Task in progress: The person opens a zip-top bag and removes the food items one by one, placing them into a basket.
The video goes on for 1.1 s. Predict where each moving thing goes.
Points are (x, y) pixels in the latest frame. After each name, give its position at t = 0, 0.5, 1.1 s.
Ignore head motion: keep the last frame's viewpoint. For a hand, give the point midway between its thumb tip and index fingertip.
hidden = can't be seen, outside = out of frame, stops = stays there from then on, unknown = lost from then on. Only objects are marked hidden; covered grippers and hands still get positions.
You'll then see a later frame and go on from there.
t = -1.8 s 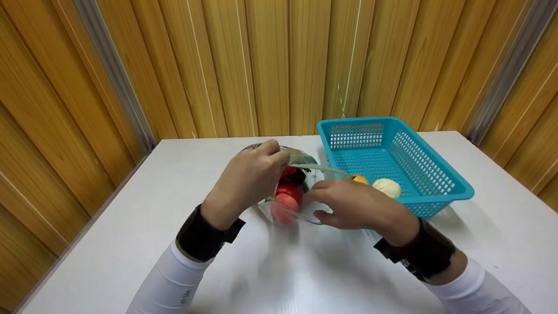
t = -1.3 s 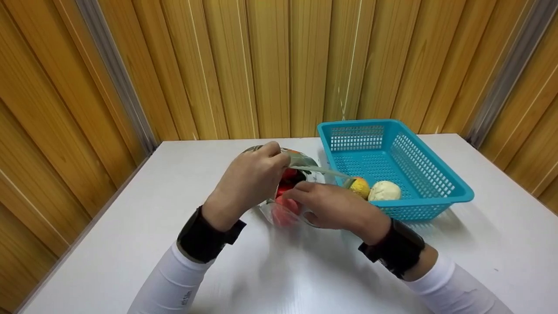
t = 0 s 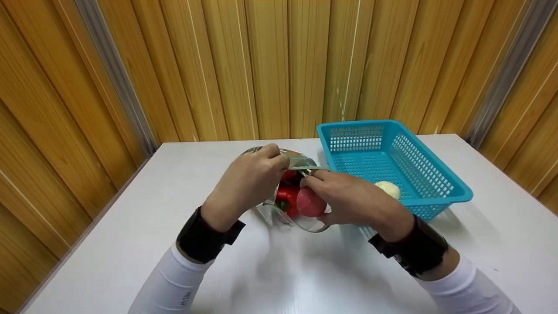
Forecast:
pinkish-red apple: (311, 201) (337, 195) (361, 173)
right hand: (315, 211) (338, 203) (364, 180)

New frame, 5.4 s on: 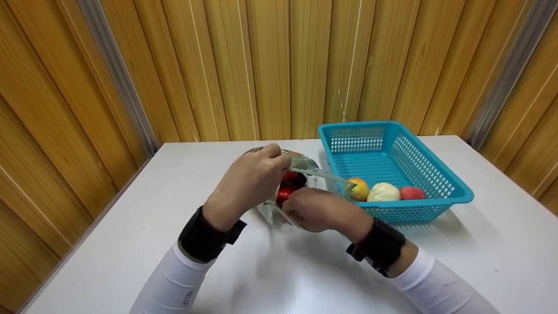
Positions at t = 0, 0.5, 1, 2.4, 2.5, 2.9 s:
long green pepper: hidden hidden (277, 205) (290, 193) (292, 192) (301, 190)
right hand: (295, 223) (293, 231) (296, 228) (312, 193) (313, 192) (330, 187)

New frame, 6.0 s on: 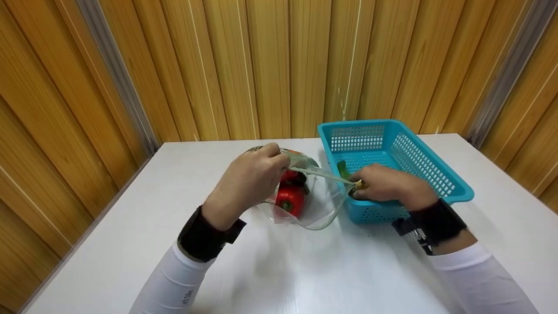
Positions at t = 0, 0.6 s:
right hand: (356, 197) (358, 168)

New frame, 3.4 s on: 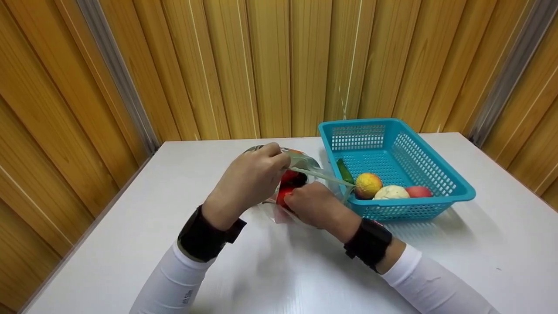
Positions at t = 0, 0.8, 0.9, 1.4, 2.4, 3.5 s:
red bell pepper: (285, 198) (289, 198) (289, 198) (291, 204) (297, 203) (314, 188)
right hand: (300, 209) (304, 207) (303, 208) (303, 209) (307, 217) (325, 203)

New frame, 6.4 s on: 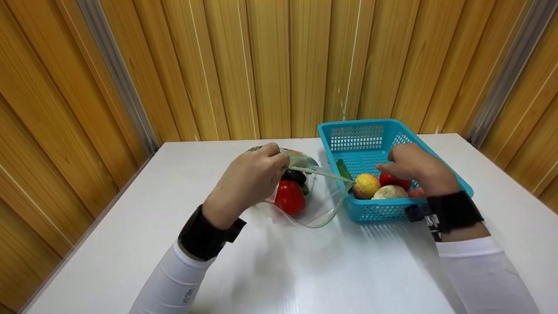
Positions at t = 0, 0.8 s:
right hand: (388, 175) (365, 156)

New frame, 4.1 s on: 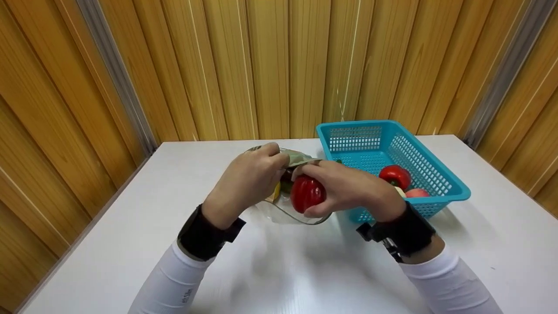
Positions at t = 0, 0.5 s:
red bell pepper: (308, 194) (331, 193)
right hand: (307, 201) (326, 198)

